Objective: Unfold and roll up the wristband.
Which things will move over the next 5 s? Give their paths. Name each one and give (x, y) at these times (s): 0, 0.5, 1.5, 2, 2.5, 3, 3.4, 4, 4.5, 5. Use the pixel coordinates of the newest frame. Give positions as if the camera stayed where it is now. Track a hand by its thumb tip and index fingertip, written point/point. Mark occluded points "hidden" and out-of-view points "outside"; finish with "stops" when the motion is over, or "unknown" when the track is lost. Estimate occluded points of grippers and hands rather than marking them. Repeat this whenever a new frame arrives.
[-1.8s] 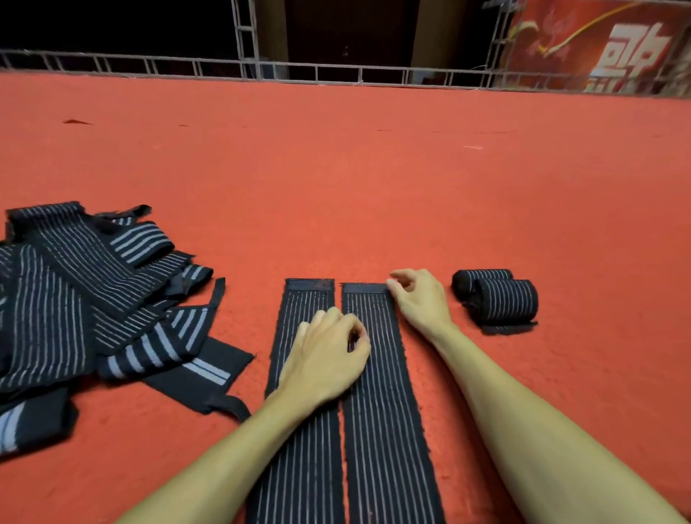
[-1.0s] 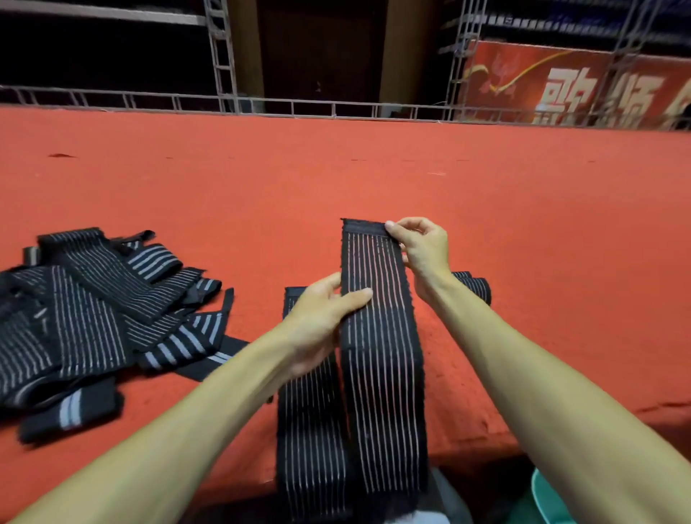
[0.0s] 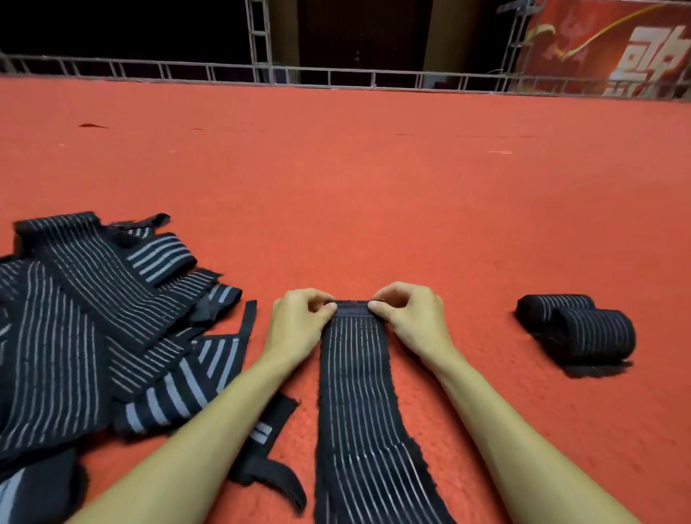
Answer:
black pinstriped wristband: (364, 421) (361, 418) outside (397, 480) (382, 437) (382, 427) (385, 433) (384, 434) (387, 430) (386, 426)
black pinstriped wristband: (326, 443) (323, 444) outside (350, 501) (339, 451) (338, 438) (341, 443) (338, 442) (339, 438) (339, 434)
left hand: (333, 301)/(336, 299) (329, 301)/(333, 296) (435, 277)/(452, 272) (371, 306)/(376, 311) (363, 312)/(372, 305) (359, 317)/(368, 306) (357, 313)/(362, 300) (359, 318)/(366, 304) (353, 309)/(365, 309) (356, 322)/(366, 312)
right hand: (369, 304)/(370, 304) (367, 304)/(364, 300) (501, 256)/(501, 256) (404, 282)/(400, 316) (388, 290)/(384, 321) (380, 307)/(371, 312) (374, 322)/(374, 306) (376, 312)/(371, 312) (373, 331)/(375, 315) (371, 313)/(365, 317)

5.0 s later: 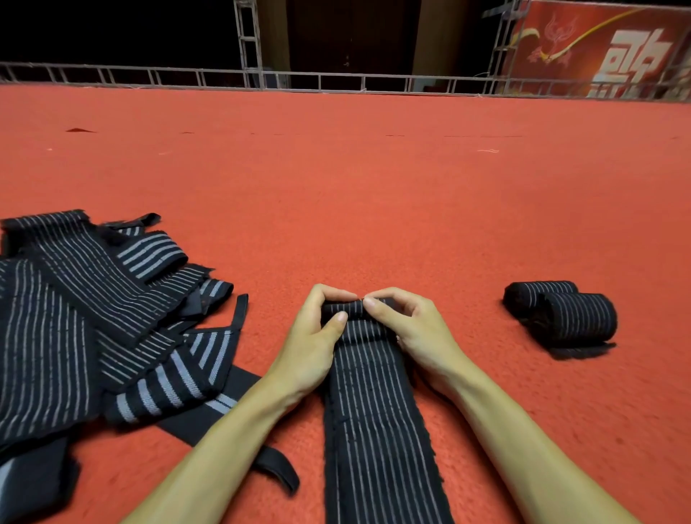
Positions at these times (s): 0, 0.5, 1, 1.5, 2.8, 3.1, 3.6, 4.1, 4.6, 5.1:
black pinstriped wristband: (378, 411) (381, 413) (379, 418) (384, 413) (381, 409) (379, 408) (374, 391) (366, 370) (321, 330) (360, 334)
black pinstriped wristband: (333, 421) (334, 422) (330, 429) (336, 430) (334, 428) (332, 426) (332, 409) (330, 388) (313, 376) (360, 340)
left hand: (347, 310)/(357, 300) (351, 300)/(356, 302) (356, 317)/(359, 296) (350, 295)/(348, 297) (356, 296)/(347, 291) (346, 296)/(350, 298) (346, 323)/(352, 301) (347, 294)/(347, 294) (278, 279)/(287, 282) (353, 320)/(351, 298)
right hand: (361, 301)/(356, 305) (366, 326)/(362, 308) (365, 298)/(359, 305) (363, 312)/(364, 296) (363, 315)/(359, 294) (364, 327)/(359, 300) (364, 300)/(355, 305) (363, 321)/(365, 304) (342, 347)/(343, 310) (403, 275)/(362, 285)

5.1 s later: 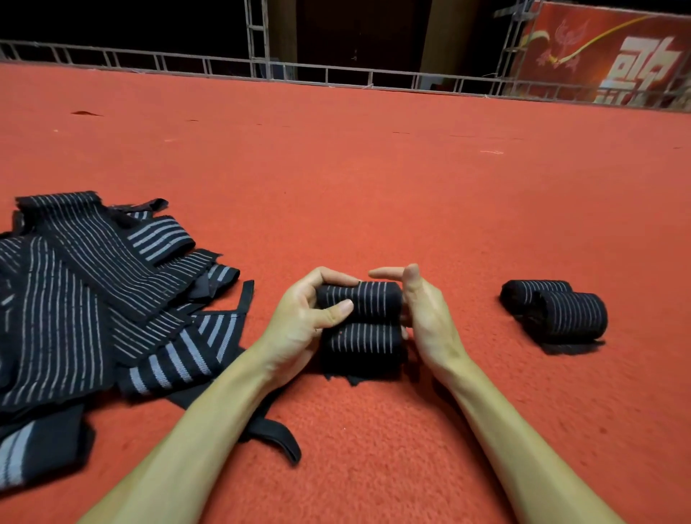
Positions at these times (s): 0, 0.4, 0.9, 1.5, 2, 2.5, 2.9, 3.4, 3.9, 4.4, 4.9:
black pinstriped wristband: (364, 319) (365, 309) (369, 319) (366, 304) (357, 295) (425, 321) (591, 368) (588, 355) (601, 356) stops
black pinstriped wristband: (364, 324) (365, 314) (369, 319) (366, 304) (357, 295) (425, 321) (591, 368) (588, 355) (601, 356) stops
left hand: (357, 307)/(356, 287) (363, 281)/(349, 266) (363, 293)/(352, 274) (371, 317)/(356, 267) (352, 300)/(339, 275) (402, 339)/(402, 300) (571, 384)/(551, 349) (577, 364)/(547, 334) (428, 357)/(443, 329) (113, 356)/(143, 330) (124, 352)/(129, 322)
right hand: (407, 266)/(366, 275) (377, 283)/(369, 272) (381, 291)/(371, 280) (367, 292)/(372, 283) (364, 291)/(370, 277) (434, 329)/(441, 302) (602, 375)/(608, 346) (606, 353)/(606, 334) (532, 344)/(516, 316) (242, 345)/(234, 330) (156, 304)/(163, 291)

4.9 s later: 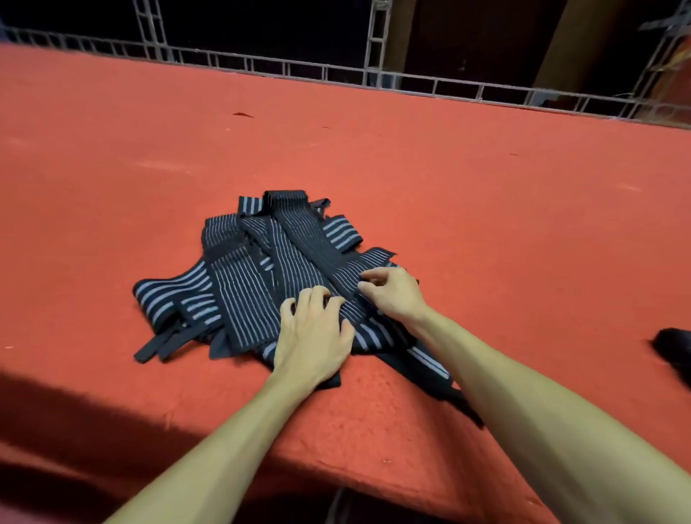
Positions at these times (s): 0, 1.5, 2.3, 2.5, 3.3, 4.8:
black pinstriped wristband: (318, 246) (487, 365) (537, 386) (582, 388) outside (616, 472)
left hand: (346, 314)/(343, 294) (469, 335)/(476, 327) (500, 314)/(496, 271) (570, 292)/(539, 245) outside (533, 369)/(543, 364)
right hand: (360, 284)/(358, 276) (542, 358)/(526, 350) (507, 303)/(498, 288) (590, 256)/(589, 259) outside (573, 334)/(551, 312)

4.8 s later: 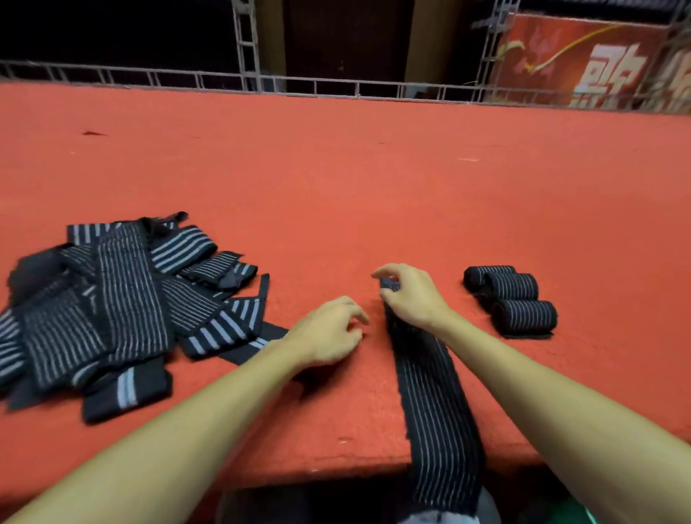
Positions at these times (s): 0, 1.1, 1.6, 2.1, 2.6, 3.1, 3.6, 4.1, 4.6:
black pinstriped wristband: (132, 292) (102, 274) (334, 309) (349, 347) (341, 348) (398, 316) (439, 331) (360, 370) (354, 366)
left hand: (358, 329)/(369, 323) (193, 299)/(193, 306) (307, 307)/(320, 305) (253, 304)/(251, 279) (255, 303)/(254, 298) (382, 258)/(364, 217) (419, 217)/(431, 215) (345, 324)/(352, 328) (344, 315)/(342, 302)
right hand: (387, 291)/(372, 276) (198, 263)/(203, 292) (386, 272)/(373, 276) (379, 308)/(373, 306) (323, 311)/(325, 295) (393, 184)/(392, 191) (460, 67)/(458, 85) (372, 250)/(370, 241) (358, 277)/(360, 269)

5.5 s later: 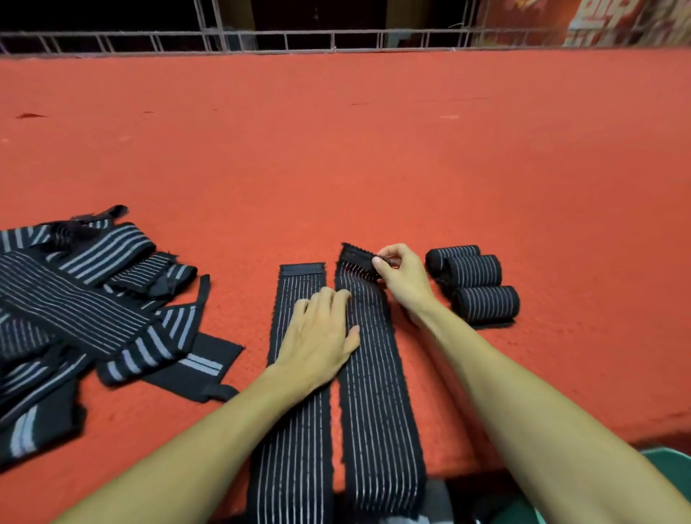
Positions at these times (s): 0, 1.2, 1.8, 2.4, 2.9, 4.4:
black pinstriped wristband: (376, 384) (295, 418) (316, 365) (319, 358) (310, 369) (323, 363)
black pinstriped wristband: (297, 416) (297, 416) (288, 380) (289, 375) (284, 388) (296, 383)
left hand: (358, 324)/(346, 295) (277, 358)/(279, 356) (284, 268)/(288, 261) (284, 264)/(287, 258) (288, 260)/(285, 252) (299, 272)/(303, 263)
right hand: (375, 261)/(376, 258) (320, 278)/(319, 274) (315, 268)/(317, 263) (313, 268)/(314, 261) (311, 250)/(308, 249) (316, 256)/(315, 275)

